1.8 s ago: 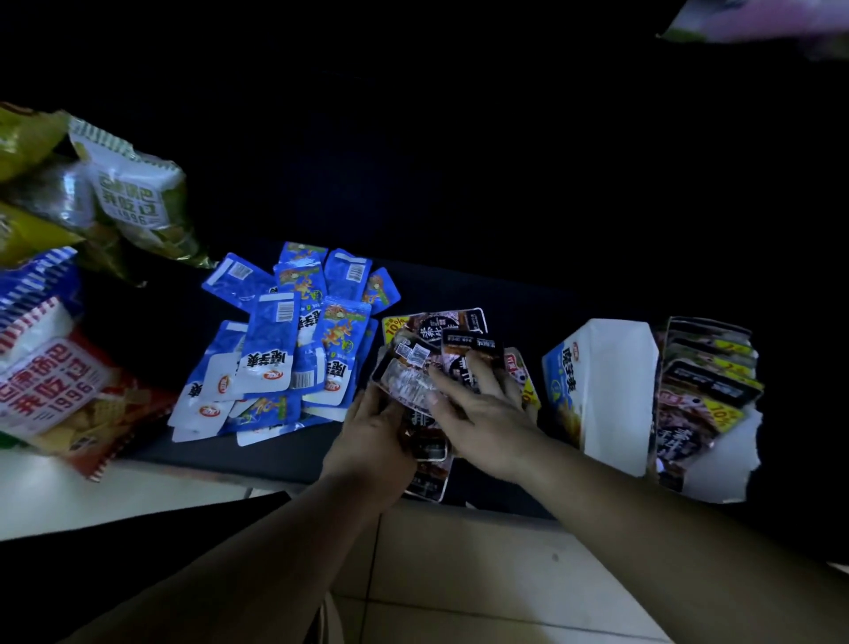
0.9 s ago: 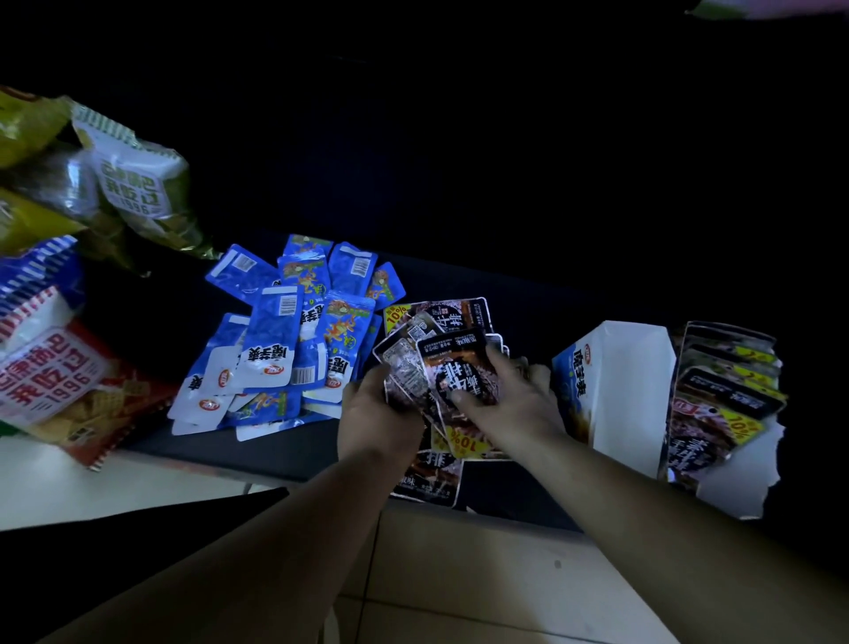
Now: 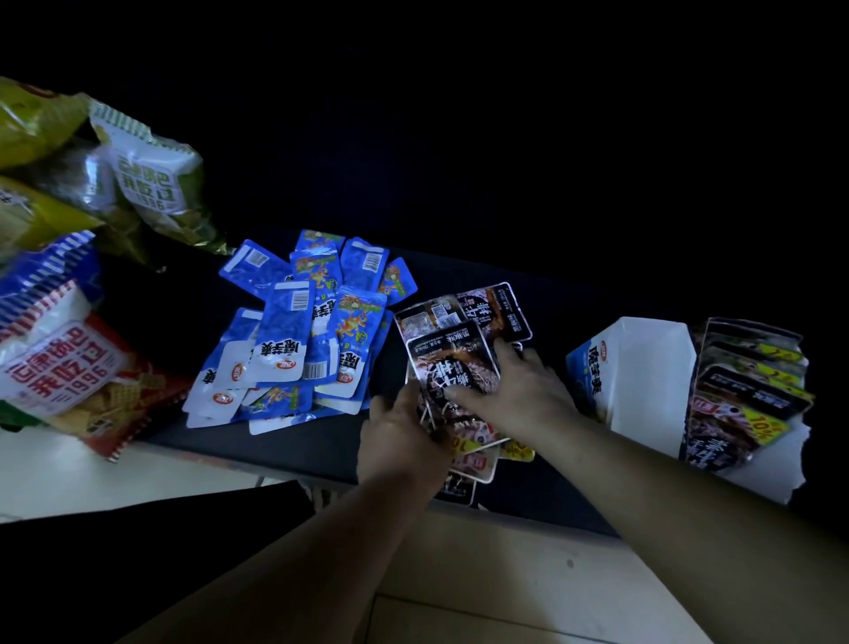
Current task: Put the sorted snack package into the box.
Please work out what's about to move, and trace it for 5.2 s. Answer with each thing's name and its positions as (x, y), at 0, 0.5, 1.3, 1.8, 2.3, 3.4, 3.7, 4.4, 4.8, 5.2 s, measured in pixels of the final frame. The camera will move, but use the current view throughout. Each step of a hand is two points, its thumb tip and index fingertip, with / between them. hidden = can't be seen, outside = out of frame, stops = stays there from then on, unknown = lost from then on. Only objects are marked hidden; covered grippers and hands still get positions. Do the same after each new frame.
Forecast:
thick bunch of dark brown snack packets: (454, 385) (467, 400) (455, 417) (459, 398) (468, 391) (495, 286) (506, 277) (677, 287) (793, 305) (742, 349)
left hand: (447, 423)/(418, 375) (442, 421)/(433, 389) (369, 424)/(361, 381) (408, 445)/(416, 437) (439, 403)/(433, 374) (477, 331)/(476, 267) (467, 297)/(468, 288) (690, 349)/(730, 285) (805, 381)/outside (740, 403)/(789, 401)
right hand: (446, 384)/(500, 330) (471, 386)/(518, 369) (441, 392)/(476, 363) (472, 383)/(476, 366) (459, 400)/(488, 334) (517, 324)/(556, 222) (516, 319)/(589, 215) (746, 373)/(788, 232) outside (780, 449)/outside

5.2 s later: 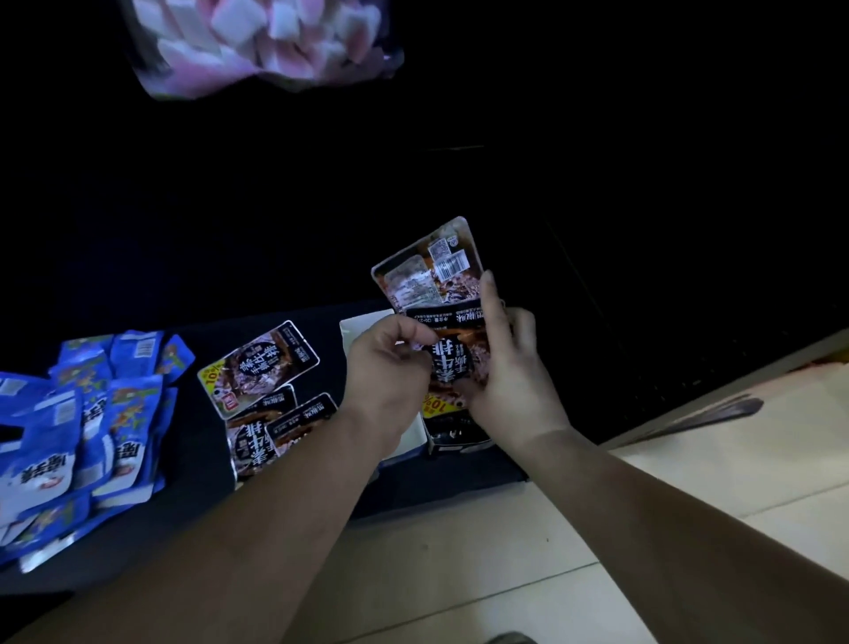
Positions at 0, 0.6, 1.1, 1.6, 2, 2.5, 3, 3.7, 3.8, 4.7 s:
thick bunch of dark brown snack packets: (442, 313) (464, 368) (464, 372) (458, 379) (460, 407) (464, 384) (461, 404) stops
bunch of three dark brown snack packets: (269, 405) (269, 405) (269, 405) (269, 405) (269, 405) (269, 405) (269, 405) (253, 413) (246, 415) (236, 425)
left hand: (419, 356)/(433, 343) (435, 377)/(454, 375) (423, 361)/(447, 341) (432, 394)/(435, 376) (435, 405)/(430, 380) (412, 416)/(403, 402) (309, 450)/(313, 444) (244, 425)/(242, 378) (232, 443)/(229, 394) (233, 458)/(217, 433)
right hand: (461, 378)/(493, 273) (486, 385)/(495, 307) (491, 380)/(479, 299) (463, 382)/(469, 295) (467, 367)/(444, 355) (422, 440)/(424, 423) (314, 422)/(332, 417) (246, 501)/(300, 413) (248, 491)/(302, 406) (264, 433)/(284, 394)

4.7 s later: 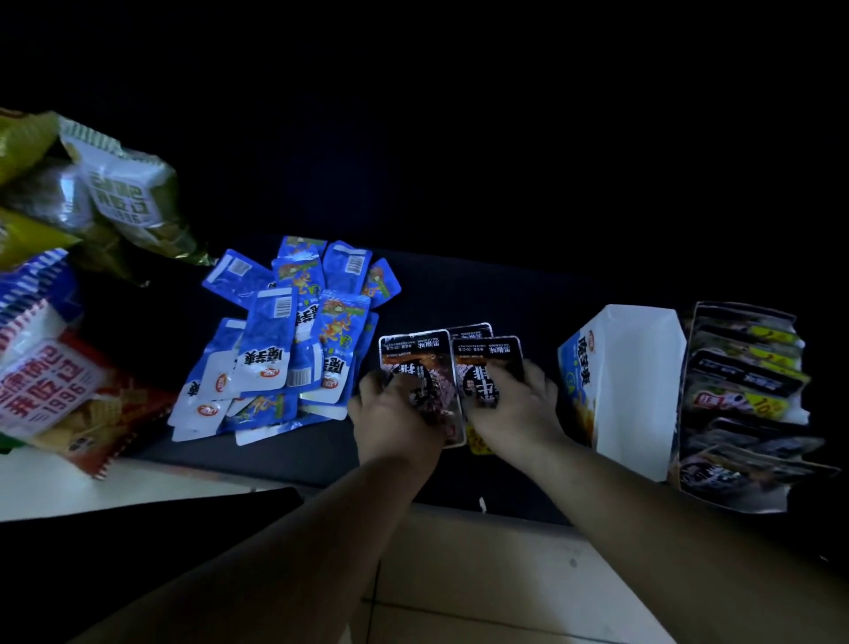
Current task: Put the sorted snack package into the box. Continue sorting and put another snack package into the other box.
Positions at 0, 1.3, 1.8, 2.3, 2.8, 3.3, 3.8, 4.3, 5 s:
bunch of three dark brown snack packets: (448, 381) (446, 390) (593, 382) (772, 435) (768, 411) (728, 415) (716, 437) (695, 443) (738, 432)
white and blue open cardboard box: (626, 388) (626, 388) (626, 388) (626, 388) (626, 388) (626, 388) (626, 388) (626, 388) (615, 407)
left hand: (429, 410)/(414, 377) (421, 382)/(409, 354) (601, 393)/(618, 378) (774, 480)/(827, 413) (748, 491)/(811, 420) (702, 464)/(752, 421) (714, 491)/(758, 485) (669, 479)/(705, 465) (559, 552)/(614, 497)
right hand: (468, 397)/(485, 359) (469, 396)/(470, 340) (684, 359)/(697, 328) outside outside outside (813, 512)/(808, 389) (756, 489)/(757, 407) (623, 469)/(612, 423)

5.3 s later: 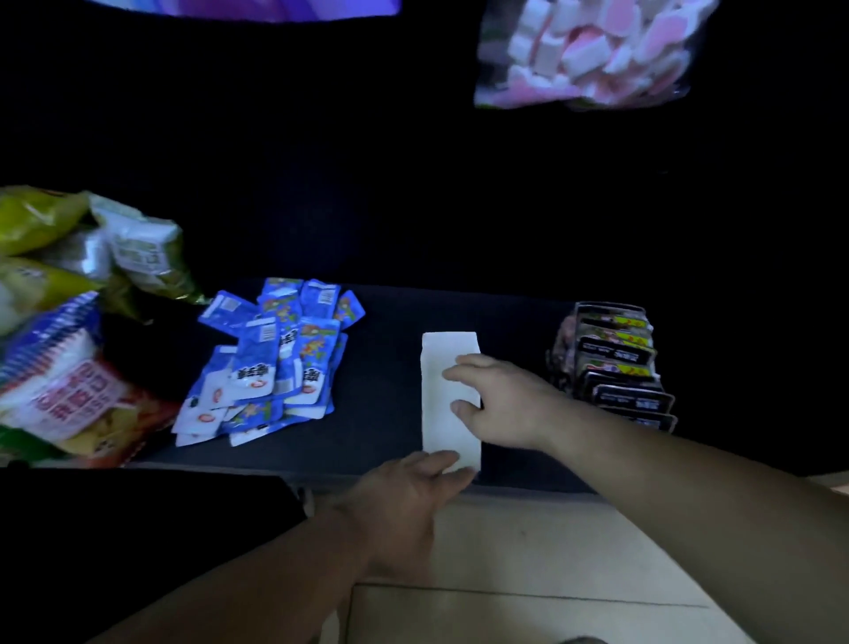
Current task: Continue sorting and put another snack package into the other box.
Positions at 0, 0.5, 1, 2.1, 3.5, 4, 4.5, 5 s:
bunch of blue snack packets: (259, 374) (259, 374) (270, 370) (315, 399) (325, 387) (325, 394) (326, 406) (318, 409)
left hand: (431, 522)/(474, 459) (305, 449)/(322, 398) (265, 396)/(240, 361) (265, 388)/(258, 369) (288, 397)/(290, 372) (295, 378)/(293, 345) (273, 438)/(268, 395) (243, 408)/(246, 413)
right hand: (455, 401)/(443, 367) (302, 439)/(319, 406) (251, 327)/(268, 302) (317, 359)/(367, 322) (314, 384)/(363, 340) (314, 391)/(331, 330) (293, 388)/(322, 343) (314, 404)/(329, 347)

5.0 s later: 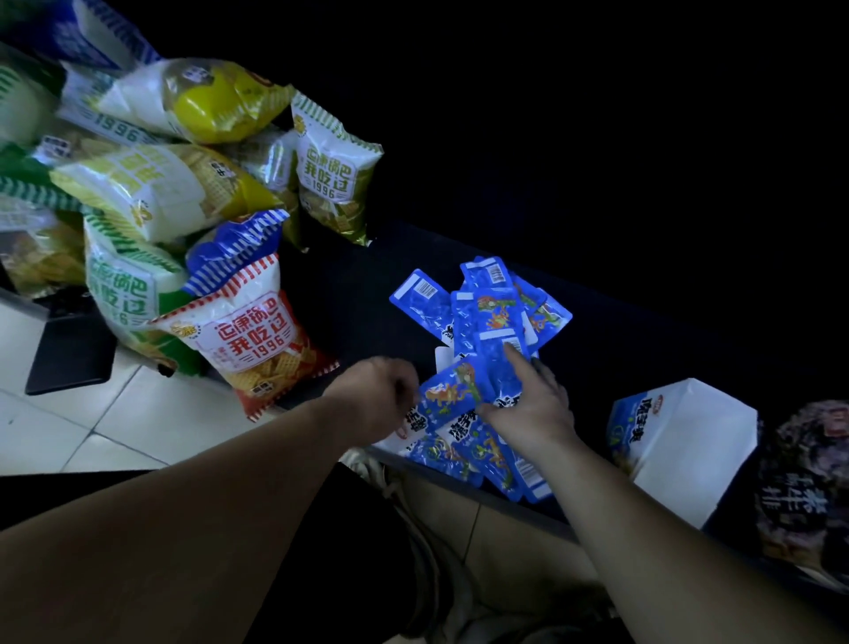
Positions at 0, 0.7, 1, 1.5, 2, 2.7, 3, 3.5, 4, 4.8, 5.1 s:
white and blue open cardboard box: (683, 447) (683, 447) (683, 447) (683, 447) (683, 447) (683, 447) (683, 447) (683, 447) (683, 447) (683, 447) (674, 480)
bunch of blue snack packets: (471, 405) (469, 415) (483, 410) (493, 409) (495, 400) (494, 388) (559, 342) (745, 416) (770, 406) (802, 392) (776, 411)
left hand: (405, 387)/(412, 397) (403, 390)/(422, 364) (452, 349)/(448, 314) (470, 410)/(447, 386) (471, 381)/(449, 353) (494, 363)/(504, 314) (579, 322)/(545, 211) (772, 421)/(817, 316) (766, 414)/(768, 356) (752, 406)/(792, 370) (733, 413)/(762, 389)
right hand: (479, 404)/(505, 342) (457, 410)/(490, 351) (462, 415)/(507, 355) (483, 394)/(526, 352) (490, 391)/(522, 342) (496, 367)/(499, 328) (556, 327)/(600, 246) (741, 409)/(803, 313) (774, 410)/outside (752, 411)/(834, 337) (770, 420)/(817, 373)

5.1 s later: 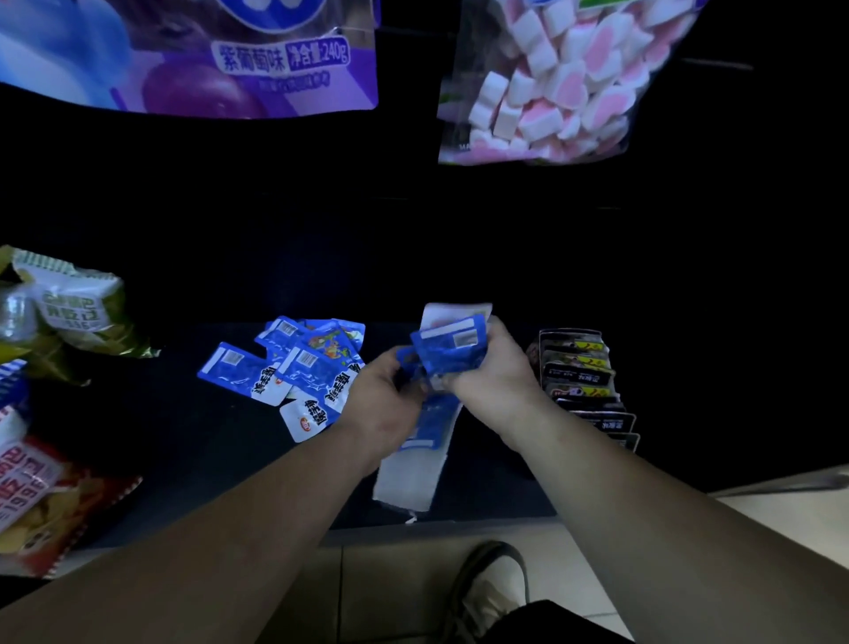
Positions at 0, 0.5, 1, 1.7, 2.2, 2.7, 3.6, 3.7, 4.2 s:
white and blue open cardboard box: (419, 449) (407, 445) (410, 441) (410, 441) (410, 441) (410, 441) (408, 427) (422, 407) (412, 401)
bunch of blue snack packets: (443, 372) (426, 379) (418, 382) (430, 391) (414, 419) (418, 418) (425, 409) (431, 397) (427, 386)
left hand: (425, 384)/(434, 360) (394, 372)/(417, 351) (393, 350)/(401, 343) (388, 381)/(409, 375) (395, 432)/(397, 424) (389, 419)/(396, 421) (406, 399)/(408, 395) (413, 397)/(403, 390) (378, 408)/(390, 388)
right hand: (438, 380)/(450, 338) (414, 378)/(431, 343) (428, 359)/(430, 353) (481, 342)/(472, 348) (463, 396)/(450, 355) (445, 394)/(443, 396) (439, 386)/(450, 394) (441, 382)/(454, 394) (424, 390)/(452, 346)

